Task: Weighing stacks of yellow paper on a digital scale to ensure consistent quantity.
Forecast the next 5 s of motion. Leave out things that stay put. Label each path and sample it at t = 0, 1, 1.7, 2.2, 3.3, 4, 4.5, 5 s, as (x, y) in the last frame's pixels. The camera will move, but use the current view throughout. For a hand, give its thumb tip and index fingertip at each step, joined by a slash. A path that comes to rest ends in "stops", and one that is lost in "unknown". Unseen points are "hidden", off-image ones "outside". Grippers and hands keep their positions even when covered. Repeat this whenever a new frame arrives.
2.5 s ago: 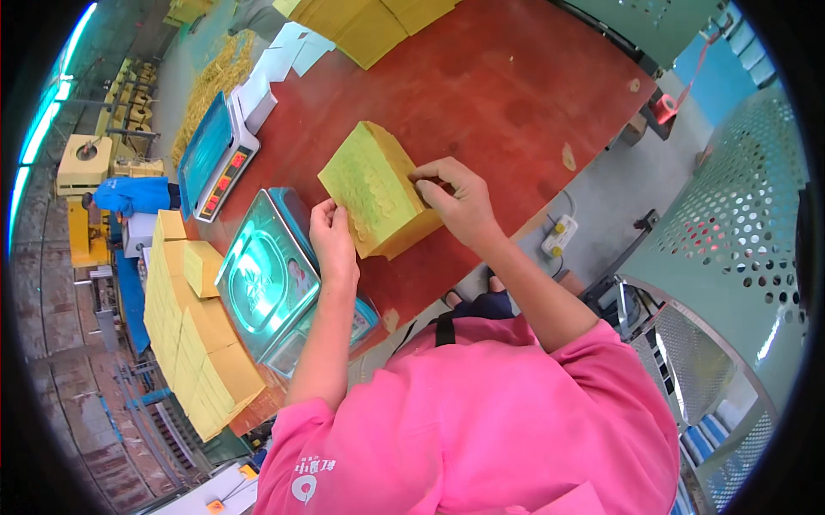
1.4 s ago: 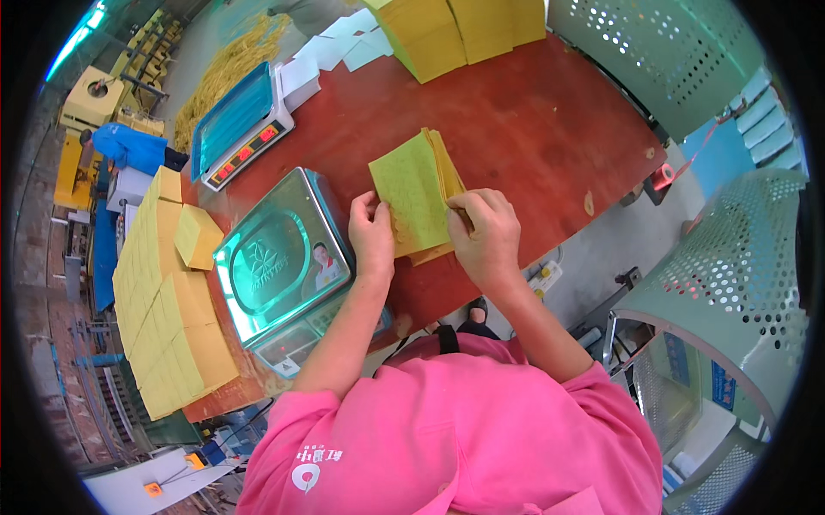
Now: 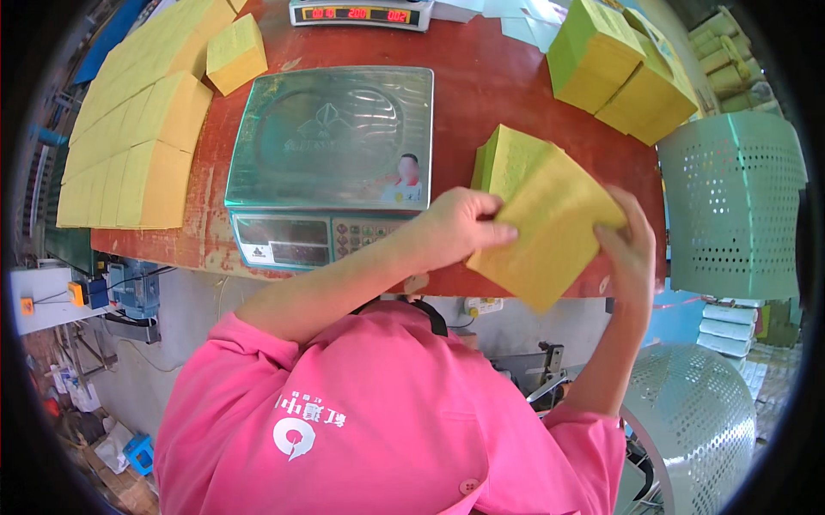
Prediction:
thin sheaf of yellow paper: (547, 228) (522, 180) hidden hidden hidden hidden hidden hidden
thick yellow paper stack: (155, 184) (155, 184) (155, 184) (155, 184) (155, 184) (161, 185) (155, 183) (159, 242)
left hand: (514, 251)/(510, 229) (491, 176)/(478, 190) (544, 207)/(541, 160) (261, 152)/(246, 107) (168, 244)/(182, 243) (166, 171)/(149, 148) (160, 163)/(153, 144) (170, 240)/(157, 203)
right hand: (600, 227)/(602, 194) (554, 174)/(563, 158) (558, 180)/(559, 165) (576, 230)/(575, 217) (570, 251)/(576, 241) (552, 298)/(554, 285) (230, 300)/(228, 299) (206, 290)/(206, 267)

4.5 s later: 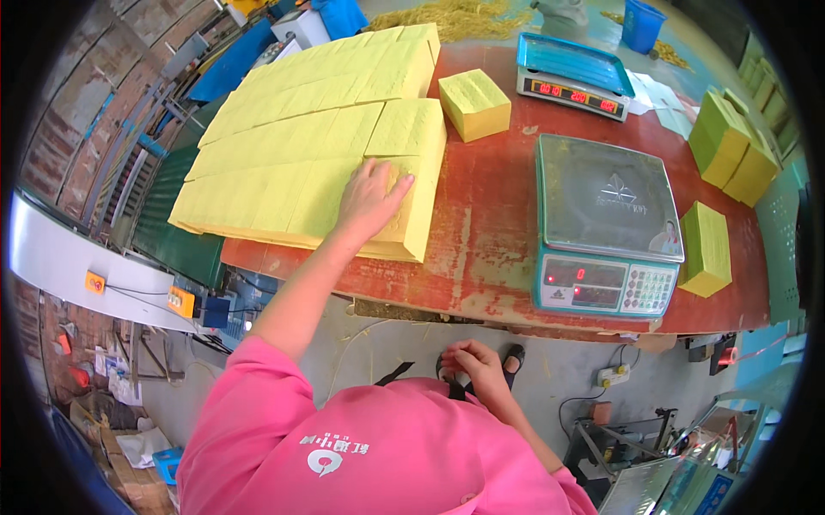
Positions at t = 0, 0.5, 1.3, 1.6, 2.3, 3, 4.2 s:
thick yellow paper stack: (397, 206) (409, 272) (564, 182) (609, 150) (606, 171) stops
thick yellow paper stack: (410, 133) (410, 133) (410, 133) (410, 133) (411, 145) (435, 180) (446, 248)
left hand: (412, 185)/(386, 165) (429, 273)/(408, 228) (532, 192)/(532, 174) (550, 157)/(580, 156) (434, 128)/(407, 103) (452, 188)/(459, 142) (365, 262)/(392, 263)
right hand: (459, 351)/(452, 350) (429, 338)/(423, 314) (578, 278)/(623, 206) (636, 210)/(639, 139) (684, 208)/(686, 174) (499, 240)/(503, 205) (456, 223)/(476, 239)

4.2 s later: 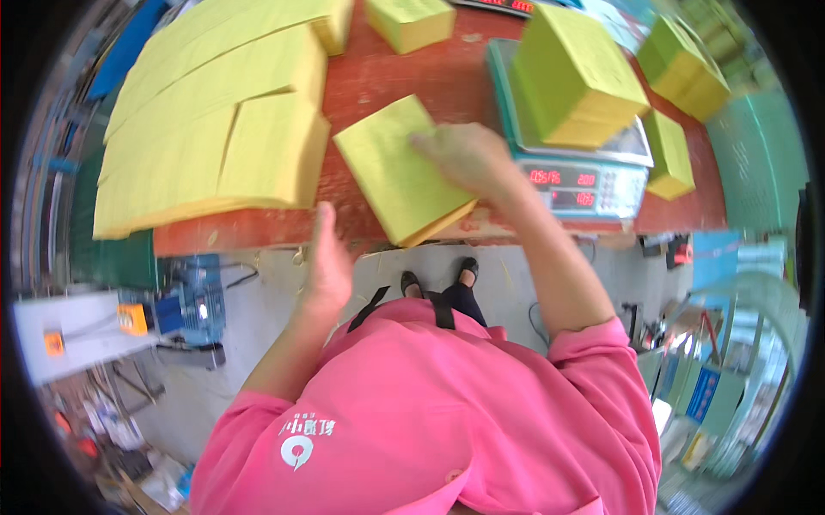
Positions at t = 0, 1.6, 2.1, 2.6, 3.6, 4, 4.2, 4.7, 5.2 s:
small yellow paper stack: (668, 154) (668, 154) (668, 154) (668, 154) (668, 154) (668, 154) (663, 155) (671, 187) (680, 208)
thick yellow paper stack: (406, 170) (585, 15) (598, 19) (601, 24) stops
left hand: (320, 205)/(345, 200) outside outside outside (483, 28)/(465, 14) (674, 202)/(659, 185) (669, 175)/(641, 152) (665, 203)/(650, 189) (688, 222)/(687, 200)
right hand: (417, 140)/(437, 155) (645, 75)/(598, 63) (623, 45)/(598, 51) (625, 38)/(602, 46) (656, 118)/(655, 94) (682, 168)/(685, 161) (674, 170)/(666, 163) (677, 210)/(674, 196) (686, 250)/(669, 237)

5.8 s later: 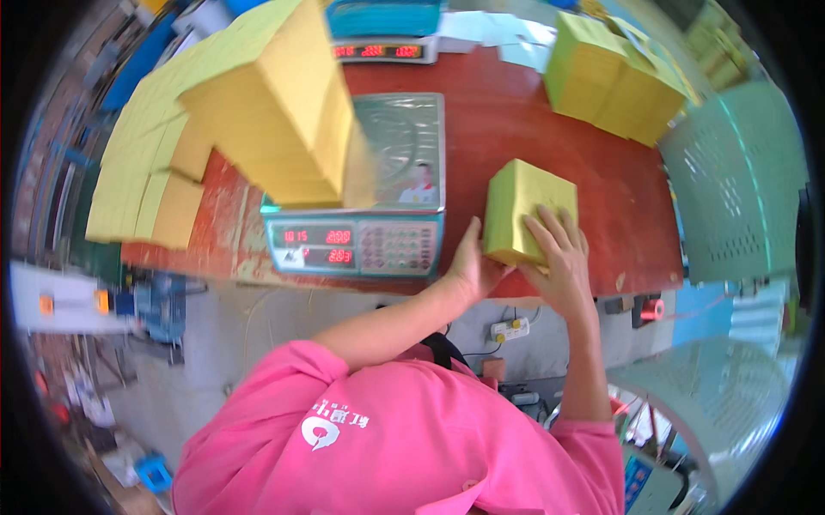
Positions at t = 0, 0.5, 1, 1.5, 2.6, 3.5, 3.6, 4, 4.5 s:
small yellow paper stack: (530, 214) (495, 137) (468, 83) (470, 92) stops
short yellow paper stack: hidden hidden hidden hidden (241, 33) (532, 210) (522, 241) (515, 249) (516, 234)
left hand: (477, 217)/(513, 218) (392, 296)/(417, 313) (249, 276)/(229, 245) (259, 105)/(269, 18) (233, 50)/(250, 5) (200, 264)/(209, 251) (212, 260)/(223, 250) (222, 282)/(233, 272) (221, 283)/(230, 273)
right hand: (528, 263)/(531, 220) (513, 170)/(496, 132) (489, 117)/(469, 76) (444, 179)/(456, 128) outside/(339, 26) (585, 250)/(569, 223) (563, 267)/(554, 246) (552, 260)/(549, 246) (550, 246)/(553, 225)

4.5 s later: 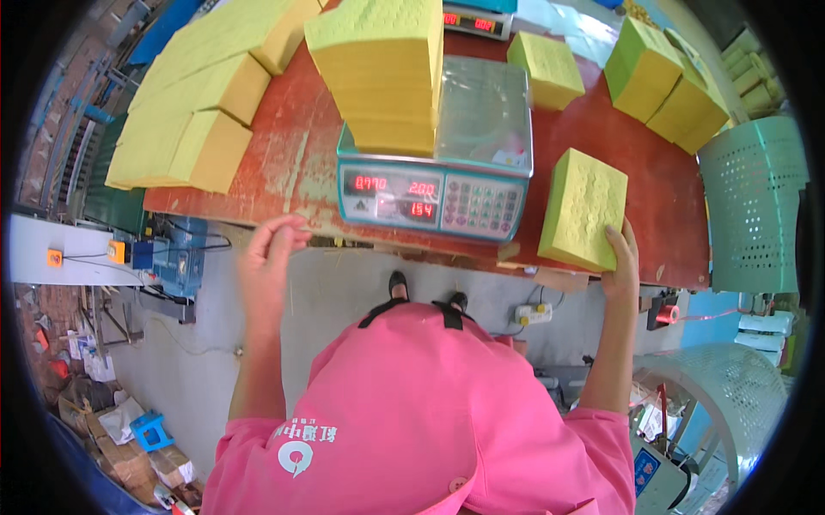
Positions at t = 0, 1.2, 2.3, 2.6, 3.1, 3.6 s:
short yellow paper stack: (584, 210) (563, 198) stops
slim bundle of yellow paper: hidden (584, 177) outside outside outside outside
left hand: (280, 226)/(289, 216) (559, 216)/(570, 207) outside outside outside/(344, 11) outside/(343, 19)
right hand: (611, 226)/(611, 208) (594, 296)/(597, 281) outside outside outside (448, 1)/outside

